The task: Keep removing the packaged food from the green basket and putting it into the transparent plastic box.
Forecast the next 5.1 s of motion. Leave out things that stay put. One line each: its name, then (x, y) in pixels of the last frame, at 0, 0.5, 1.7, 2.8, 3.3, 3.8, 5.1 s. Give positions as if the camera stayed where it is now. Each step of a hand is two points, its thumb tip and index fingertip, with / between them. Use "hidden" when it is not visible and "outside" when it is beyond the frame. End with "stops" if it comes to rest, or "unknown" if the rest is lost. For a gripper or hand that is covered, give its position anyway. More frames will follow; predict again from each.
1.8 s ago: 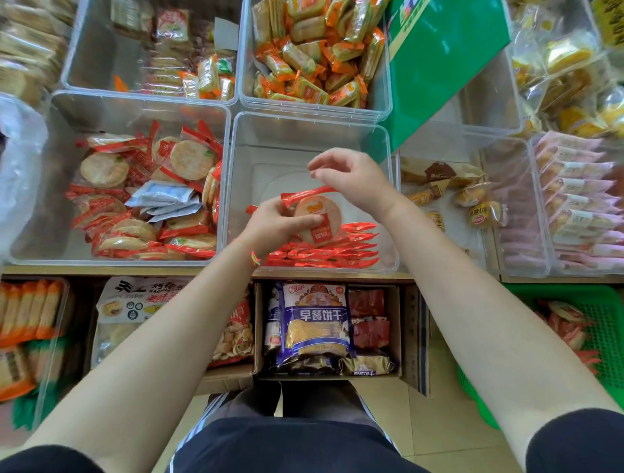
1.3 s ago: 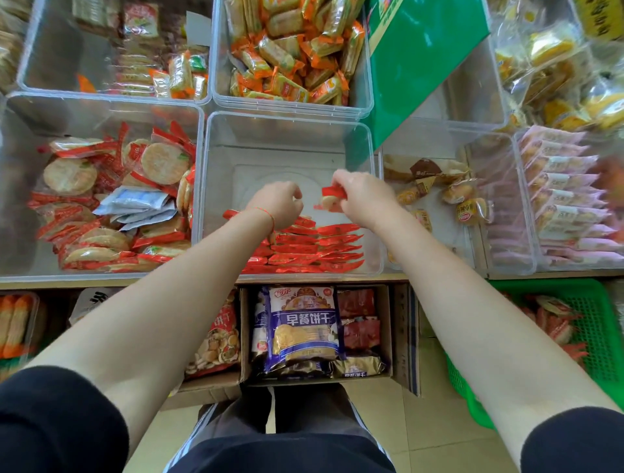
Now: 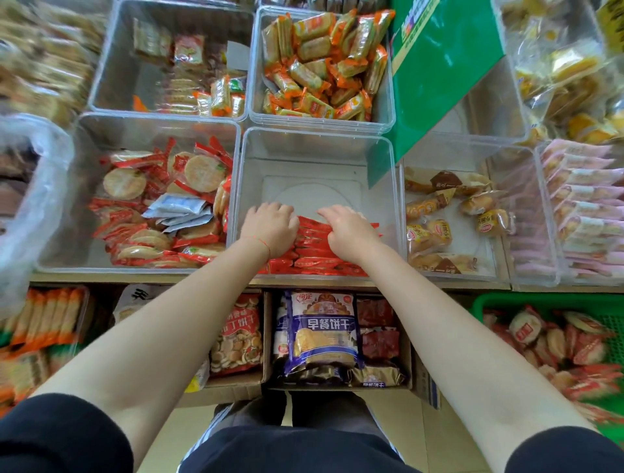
red-edged round cracker packet: hidden hidden (516, 354) (445, 341) (304, 297) (249, 187) (278, 211)
red-edged round cracker packet: hidden hidden (553, 402) (524, 371) (385, 289) (301, 195) (284, 184)
left hand: (292, 213)/(289, 213) (474, 289)/(464, 293) (539, 362)/(527, 358) (492, 327)/(494, 348) (311, 295)/(323, 294) (248, 202)/(235, 189) (273, 179)/(274, 174)
right hand: (336, 228)/(319, 211) (492, 320)/(475, 326) (567, 367)/(553, 356) (517, 355)/(512, 354) (390, 286)/(392, 276) (322, 189)/(329, 181) (292, 191)/(289, 178)

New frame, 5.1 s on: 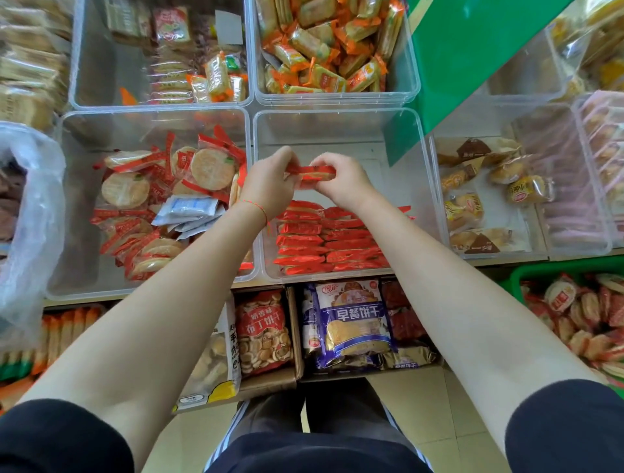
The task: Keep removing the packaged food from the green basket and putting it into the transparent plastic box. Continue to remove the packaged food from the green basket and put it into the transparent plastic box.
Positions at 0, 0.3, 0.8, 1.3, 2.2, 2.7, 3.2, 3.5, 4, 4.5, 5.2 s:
red-edged round cracker packet: (310, 176) (309, 171) (325, 161) (307, 167) (298, 193) stops
left hand: (293, 170)/(293, 164) (271, 195)/(283, 162) (291, 203)/(293, 204) (282, 201)/(289, 206) (291, 199)/(290, 174) (355, 220)/(343, 199) (605, 326)/(583, 319) (614, 343)/(595, 345) outside/(618, 341) outside/(621, 340) outside
right hand: (315, 181)/(309, 167) (316, 175)/(317, 170) (330, 152)/(337, 146) (315, 168)/(320, 161) (298, 185)/(291, 196) (405, 250)/(396, 237) (592, 323)/(586, 318) outside outside outside outside

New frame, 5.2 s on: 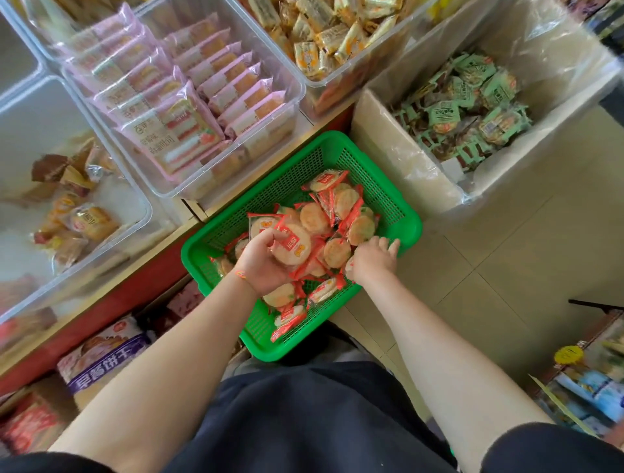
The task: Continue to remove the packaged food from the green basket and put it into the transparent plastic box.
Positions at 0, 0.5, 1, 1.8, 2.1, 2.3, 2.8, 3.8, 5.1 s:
red-edged round cracker packet: (291, 244) (291, 248) (269, 247) (137, 358) outside outside outside outside outside
red-edged round cracker packet: hidden (334, 245) (319, 221) (153, 304) outside outside outside outside outside
left hand: (291, 239)/(297, 239) (287, 235)/(287, 241) (259, 239)/(256, 234) (144, 382)/(150, 353) outside outside outside outside outside
right hand: (356, 265)/(366, 253) (339, 241)/(345, 233) (332, 220)/(330, 213) (168, 313)/(185, 292) outside outside outside outside outside

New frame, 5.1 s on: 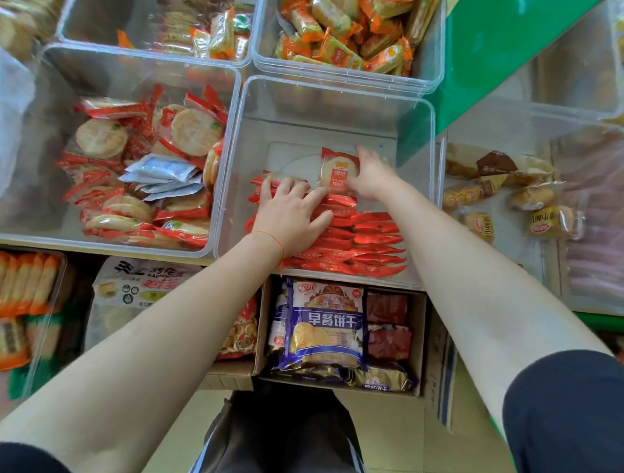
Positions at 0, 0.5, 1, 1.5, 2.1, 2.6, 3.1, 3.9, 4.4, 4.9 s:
red-edged round cracker packet: (337, 173) (328, 179) (317, 188) (333, 188) stops
red-edged round cracker packet: hidden hidden hidden hidden hidden hidden (605, 405) (593, 385) (570, 371) outside
red-edged round cracker packet: (570, 349) (570, 349) (570, 349) (570, 349) (570, 349) (570, 349) (570, 349) (570, 349) (592, 362) outside
left hand: (331, 208)/(326, 187) (318, 194)/(310, 172) (316, 195)/(299, 186) (320, 201)/(307, 170) (360, 321)/(349, 323) (564, 384)/(548, 377) (611, 402)/(598, 407) (599, 382)/(587, 382) (571, 375)/(555, 369) outside
right hand: (345, 181)/(359, 149) (346, 185)/(335, 184) (329, 180)/(324, 192) (337, 170)/(330, 184) (393, 312)/(389, 321) (592, 379)/(586, 369) outside outside/(607, 370) (608, 368)/(598, 363) outside

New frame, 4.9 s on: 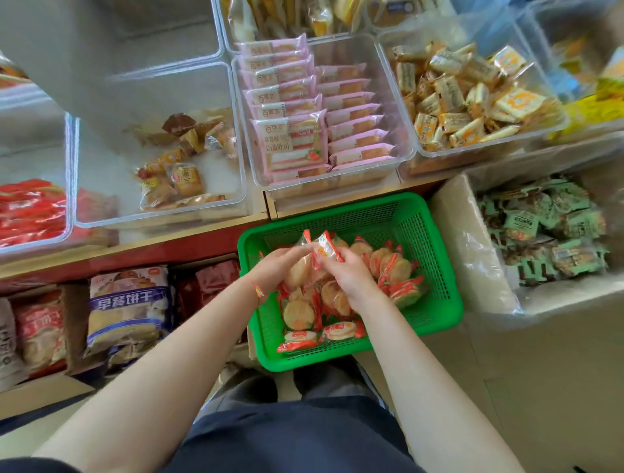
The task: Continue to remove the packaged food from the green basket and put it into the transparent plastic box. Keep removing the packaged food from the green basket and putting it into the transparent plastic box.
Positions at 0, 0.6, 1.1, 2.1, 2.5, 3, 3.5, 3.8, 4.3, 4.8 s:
red-edged round cracker packet: (298, 265) outside outside outside outside outside (30, 181) (23, 180) outside hidden
red-edged round cracker packet: (327, 251) (95, 290) outside (65, 191) hidden hidden hidden hidden hidden hidden
left hand: (315, 246)/(313, 265) outside/(26, 289) outside outside outside outside outside outside outside (264, 273)/(266, 280)
right hand: (315, 256)/(318, 253) (81, 296)/(83, 286) outside (51, 181)/(62, 178) outside (15, 146)/(18, 140) (62, 179)/(72, 176) (53, 178)/(59, 172) (34, 243)/(43, 249) (314, 271)/(322, 255)

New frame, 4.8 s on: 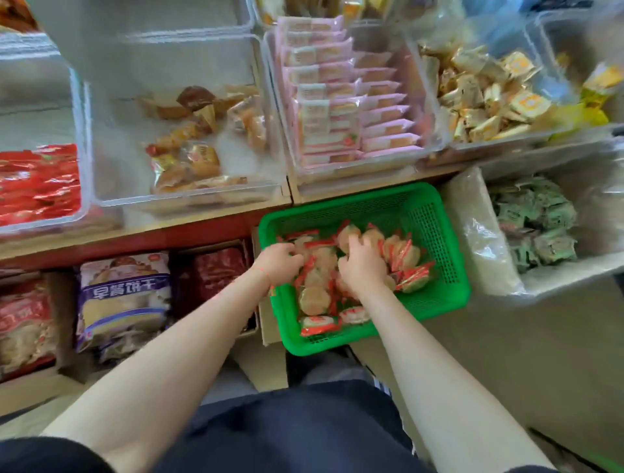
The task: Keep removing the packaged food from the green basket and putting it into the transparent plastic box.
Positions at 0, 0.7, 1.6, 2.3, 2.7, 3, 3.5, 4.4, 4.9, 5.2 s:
red-edged round cracker packet: hidden hidden (367, 265) (339, 270) (306, 272) (176, 309) outside outside outside outside
red-edged round cracker packet: hidden hidden (404, 266) (370, 252) (332, 270) (229, 296) (33, 302) outside outside outside
left hand: (300, 259)/(299, 267) (359, 269)/(357, 274) (371, 262)/(351, 261) (344, 263)/(344, 261) (305, 259)/(314, 262) (177, 286)/(206, 292) outside outside outside outside
right hand: (345, 258)/(350, 243) (413, 255)/(406, 248) (407, 274)/(398, 273) (382, 248)/(374, 245) (343, 261)/(328, 265) (217, 267)/(200, 289) (11, 314)/(14, 295) outside outside outside

